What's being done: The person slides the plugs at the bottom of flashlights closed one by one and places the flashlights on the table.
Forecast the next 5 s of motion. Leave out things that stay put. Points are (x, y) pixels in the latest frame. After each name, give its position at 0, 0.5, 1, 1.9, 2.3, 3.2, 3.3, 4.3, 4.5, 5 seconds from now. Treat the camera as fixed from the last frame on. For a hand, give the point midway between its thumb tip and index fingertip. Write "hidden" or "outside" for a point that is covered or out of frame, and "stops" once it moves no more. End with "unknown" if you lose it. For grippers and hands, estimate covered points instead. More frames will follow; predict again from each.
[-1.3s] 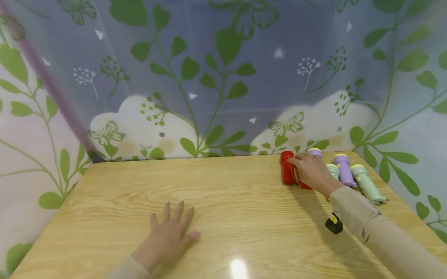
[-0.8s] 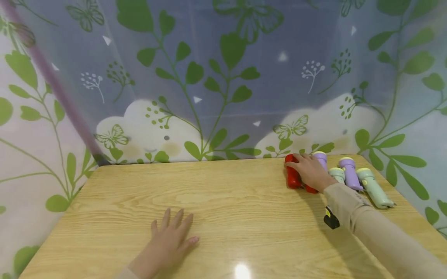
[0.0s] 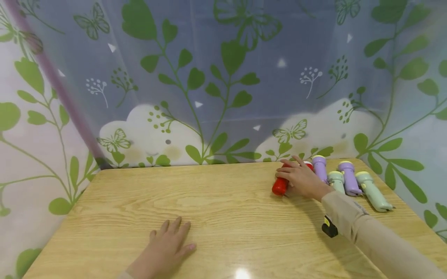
all-red flashlight: (283, 180) (282, 191) (277, 206) (271, 210) (266, 218) (260, 230) (258, 230) (255, 231) stops
left hand: (195, 229) (193, 230) (194, 232) (209, 214) (249, 236) (255, 253) (255, 257) (246, 253) (245, 252) (243, 251)
right hand: (277, 180) (275, 188) (268, 199) (262, 208) (253, 216) (247, 228) (245, 226) (242, 229) stops

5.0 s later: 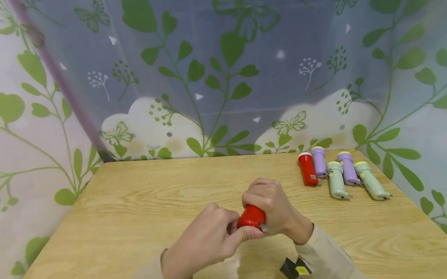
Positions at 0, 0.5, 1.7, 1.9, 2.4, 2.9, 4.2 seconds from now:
all-red flashlight: (254, 213) (255, 211) (219, 218) (209, 224) (192, 229) stops
left hand: (243, 234) (242, 229) (174, 217) (167, 212) (164, 212) (168, 211) (176, 217)
right hand: (243, 216) (243, 209) (222, 214) (211, 221) (193, 221) (194, 220) (302, 166)

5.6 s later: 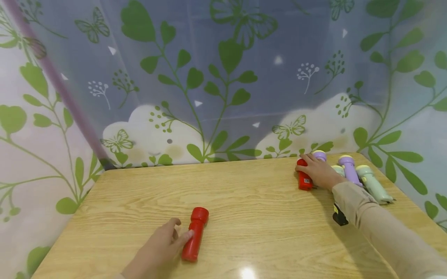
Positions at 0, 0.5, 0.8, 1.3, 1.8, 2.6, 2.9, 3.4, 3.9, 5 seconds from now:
all-red flashlight: (195, 233) (181, 234) stops
red flashlight with white rim: (305, 174) (305, 175) (303, 176) (300, 179) (292, 181) (270, 186) (264, 190) (262, 202) (260, 207) (245, 213)
left hand: (190, 224) (184, 236) (182, 237) (181, 236) (181, 236) (198, 220) (242, 207) (271, 213) (270, 220) (250, 228)
right hand: (299, 171) (300, 170) (297, 171) (294, 176) (284, 177) (260, 182) (254, 185) (248, 193) (243, 197) (232, 204)

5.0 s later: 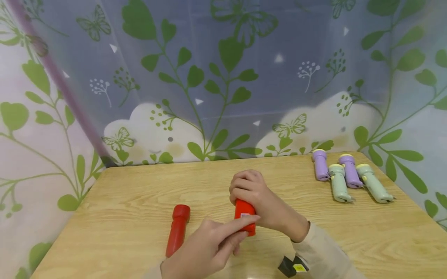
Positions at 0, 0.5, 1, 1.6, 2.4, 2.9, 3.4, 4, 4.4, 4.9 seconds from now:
red flashlight with white rim: (245, 211) (223, 227) (211, 231) (198, 232) stops
purple flashlight with yellow rim: (321, 165) (321, 165) (321, 165) (321, 165) (321, 165) (321, 165) (321, 165) (319, 165) (315, 166) (309, 168)
left hand: (250, 225) (187, 219) (179, 222) (180, 223) (182, 221) (203, 211) (207, 213) stops
right hand: (232, 202) (218, 220) (207, 222) (193, 216) (195, 212) (269, 172) (321, 157) (312, 163) (310, 165) (305, 167)

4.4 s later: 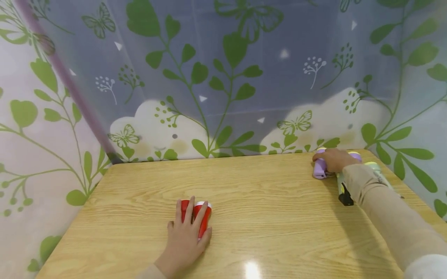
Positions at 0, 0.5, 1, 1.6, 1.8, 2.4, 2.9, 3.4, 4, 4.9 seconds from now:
purple flashlight with yellow rim: (321, 164) (314, 166) (303, 160) (289, 159) (290, 158) (270, 176) (265, 192) (263, 198) (263, 199) (259, 196)
left hand: (210, 210) (210, 210) (211, 204) (233, 183) (244, 186) (267, 189) (274, 205) (271, 212) (271, 210) (263, 207)
right hand: (316, 163) (310, 165) (298, 158) (281, 158) (281, 157) (260, 170) (250, 185) (246, 194) (246, 192) (245, 187)

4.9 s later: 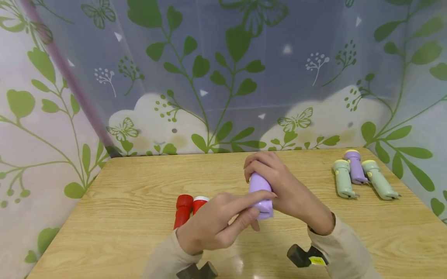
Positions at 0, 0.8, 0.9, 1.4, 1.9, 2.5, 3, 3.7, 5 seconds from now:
purple flashlight with yellow rim: (261, 192) (226, 215) (225, 218) (215, 223) stops
pale green flashlight: (344, 178) (344, 178) (344, 178) (344, 178) (344, 178) (344, 178) (344, 178) (343, 179) (311, 178)
left hand: (264, 203) (202, 199) (198, 198) (203, 199) (203, 199) (207, 200) stops
right hand: (245, 183) (233, 197) (230, 200) (217, 204) (216, 195) (220, 194) (285, 169) (335, 166) (306, 178)

